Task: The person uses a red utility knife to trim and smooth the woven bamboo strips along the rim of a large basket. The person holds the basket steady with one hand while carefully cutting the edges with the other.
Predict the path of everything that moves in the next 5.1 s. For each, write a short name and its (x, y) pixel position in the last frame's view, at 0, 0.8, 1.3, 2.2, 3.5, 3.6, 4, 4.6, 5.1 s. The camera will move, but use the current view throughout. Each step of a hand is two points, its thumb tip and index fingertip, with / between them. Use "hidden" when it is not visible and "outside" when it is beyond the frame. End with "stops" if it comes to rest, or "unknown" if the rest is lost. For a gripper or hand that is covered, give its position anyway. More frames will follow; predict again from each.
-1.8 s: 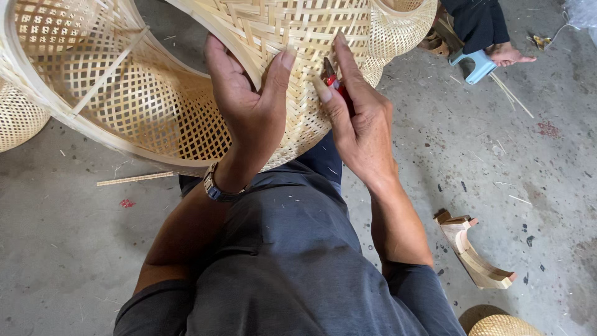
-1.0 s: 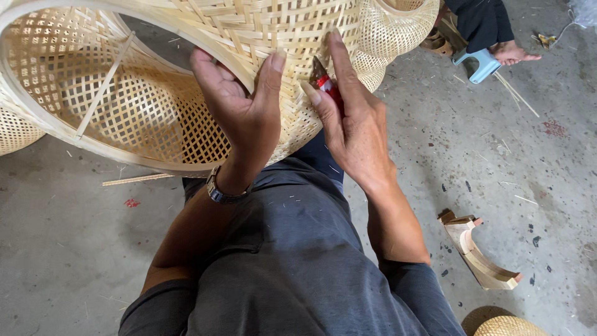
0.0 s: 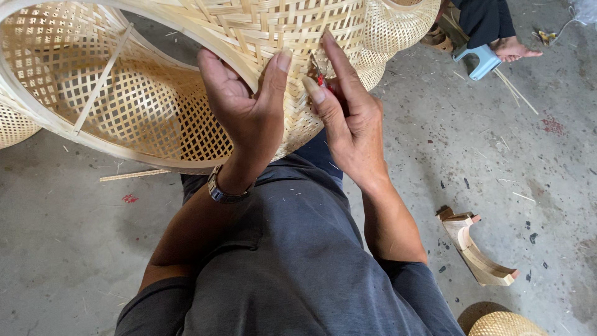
large woven bamboo basket: (179, 81) (181, 81) (182, 82) (184, 84) (182, 85) (183, 85) (179, 86) (157, 84) (153, 84)
red utility knife: (321, 81) (321, 92) (321, 93) hidden (318, 93) (317, 90) (308, 86) (404, 77) (364, 85)
left hand: (282, 56)/(240, 41) (285, 59)/(242, 39) (288, 63)/(249, 43) (294, 68)/(259, 47) (290, 65)/(263, 48) (289, 63)/(262, 48) (284, 60)/(257, 41) (265, 56)/(212, 28) (256, 51)/(195, 34)
right hand: (312, 89)/(330, 43) (310, 99)/(326, 59) (306, 102)/(346, 46) (314, 92)/(318, 63) (308, 100)/(326, 57) (306, 99)/(320, 60) (302, 97)/(308, 63) (397, 71)/(428, 41) (356, 83)/(376, 50)

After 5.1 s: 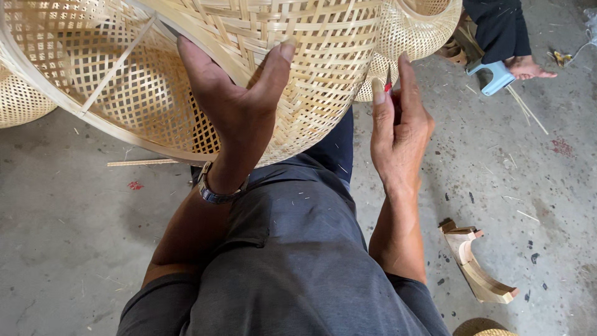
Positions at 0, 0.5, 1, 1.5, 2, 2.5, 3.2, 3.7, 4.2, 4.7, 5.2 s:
large woven bamboo basket: (177, 75) (183, 73) (205, 51) (208, 50) (208, 50) (205, 48) (207, 51) (200, 54) (206, 51) stops
red utility knife: (389, 90) (358, 98) (354, 101) (359, 99) (373, 105) (367, 103) (369, 103) (371, 102) (340, 107) stops
left hand: (283, 48)/(223, 27) (283, 51)/(228, 32) (286, 65)/(236, 49) (286, 67)/(236, 48) (287, 68)/(240, 52) (270, 61)/(201, 26) (274, 64)/(215, 28) (253, 59)/(196, 17) (277, 66)/(226, 34) (286, 72)/(242, 52) (292, 76)/(246, 50)
right hand: (380, 87)/(404, 55) (353, 103)/(376, 65) (347, 110)/(386, 52) (349, 104)/(378, 60) (347, 111)/(356, 78) (357, 107)/(374, 75) (363, 99)/(360, 72) (362, 109)/(390, 65) (329, 115)/(355, 71) (335, 120)/(373, 71) (335, 115)/(369, 61)

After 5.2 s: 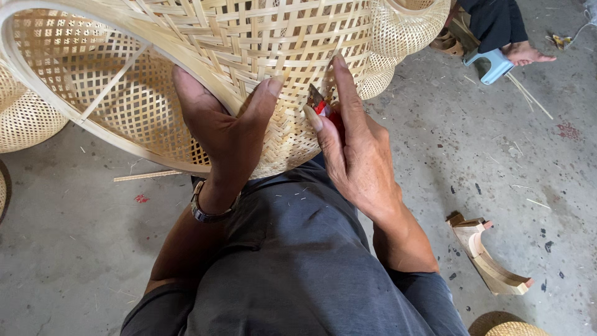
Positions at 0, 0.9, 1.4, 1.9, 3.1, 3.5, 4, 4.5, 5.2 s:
large woven bamboo basket: (187, 62) (190, 62) (198, 67) (203, 68) (197, 66) (196, 65) (197, 66) (193, 63) (179, 74)
red utility knife: (323, 108) (336, 109) (341, 108) (343, 98) (330, 112) (326, 114) (324, 114) (329, 113) (335, 112)
left hand: (271, 80)/(222, 58) (273, 81)/(223, 62) (274, 89)/(227, 68) (279, 90)/(232, 68) (282, 85)/(233, 65) (282, 85)/(236, 65) (285, 86)/(236, 69) (284, 84)/(234, 66) (281, 81)/(234, 56)
right hand: (316, 115)/(343, 60) (330, 116)/(361, 57) (344, 119)/(360, 54) (355, 110)/(374, 43) (324, 120)/(343, 69) (317, 125)/(343, 71) (315, 119)/(325, 78) (331, 120)/(332, 94) (330, 127)/(329, 80)

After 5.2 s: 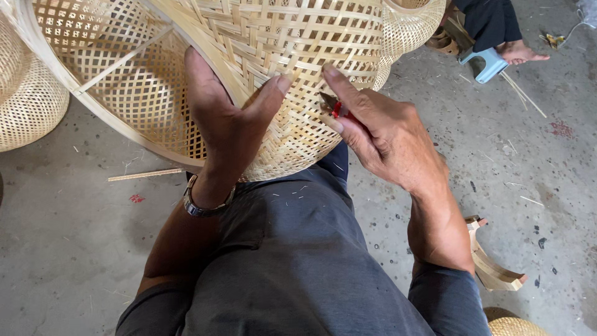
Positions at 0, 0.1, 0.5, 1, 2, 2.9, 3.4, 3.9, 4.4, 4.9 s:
large woven bamboo basket: (177, 70) (178, 71) (175, 70) (173, 69) (177, 72) (174, 74) (175, 71) (175, 69) (173, 73) (194, 91)
red utility knife: (336, 109) (334, 110) (332, 115) (373, 87) (345, 106) (338, 113) (343, 111) (352, 108) (356, 100) (367, 99)
left hand: (281, 77)/(233, 52) (282, 76)/(235, 49) (276, 74)/(230, 43) (273, 70)/(229, 33) (275, 75)/(231, 45) (274, 77)/(230, 48) (277, 78)/(233, 48) (274, 75)/(231, 55) (275, 76)/(229, 50) (296, 69)/(255, 35)
right hand: (330, 124)/(329, 76) (327, 122)/(322, 82) (326, 129)/(319, 97) (353, 105)/(345, 65) (341, 121)/(350, 117) (330, 130)/(336, 94) (321, 130)/(312, 103) (340, 121)/(354, 75) (328, 109)/(331, 77) (350, 99)/(348, 74)

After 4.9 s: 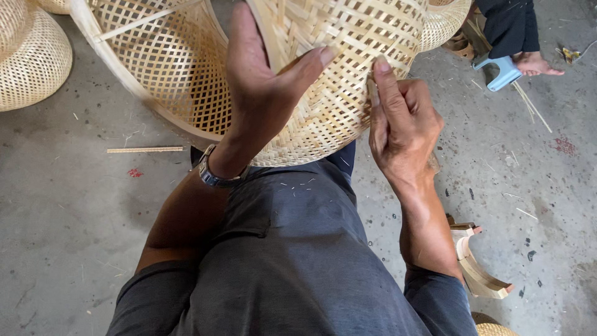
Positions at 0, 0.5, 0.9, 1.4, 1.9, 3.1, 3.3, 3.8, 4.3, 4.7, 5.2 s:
large woven bamboo basket: (219, 61) (207, 45) (262, 43) (197, 39) (201, 61) (207, 72) (212, 72) stops
red utility knife: (394, 89) (402, 90) (408, 90) (391, 92) (376, 113) (370, 117) (353, 112) (348, 103) stops
left hand: (328, 49)/(291, 7) (313, 38)/outside (248, 6)/(252, 3) outside (291, 36)/(298, 9) (317, 45)/(299, 16) (318, 54)/(295, 25) (321, 64)/(299, 34) (322, 65)/(297, 33) (322, 71)/(299, 38) (322, 74)/(300, 43)
right hand: (376, 88)/(380, 61) (390, 102)/(391, 72) (390, 90)/(403, 44) (369, 84)/(377, 57) (356, 108)/(360, 81) (368, 120)/(357, 113) (350, 115)/(351, 100) (346, 109)/(350, 93) stops

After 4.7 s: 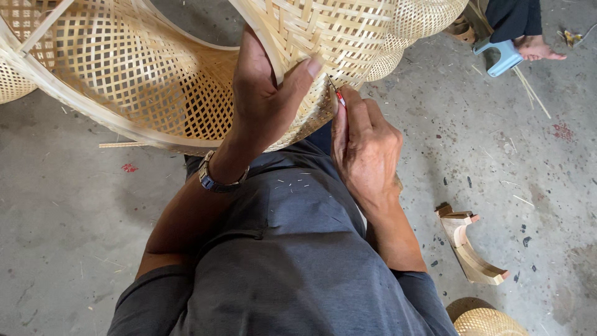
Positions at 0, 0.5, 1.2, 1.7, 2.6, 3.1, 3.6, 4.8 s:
left hand: (313, 61)/(288, 25) (313, 64)/(288, 31) (304, 65)/(282, 30) (297, 63)/(286, 35) (302, 67)/(289, 43) (298, 66)/(284, 42) (299, 68)/(286, 37) (302, 63)/(281, 34)

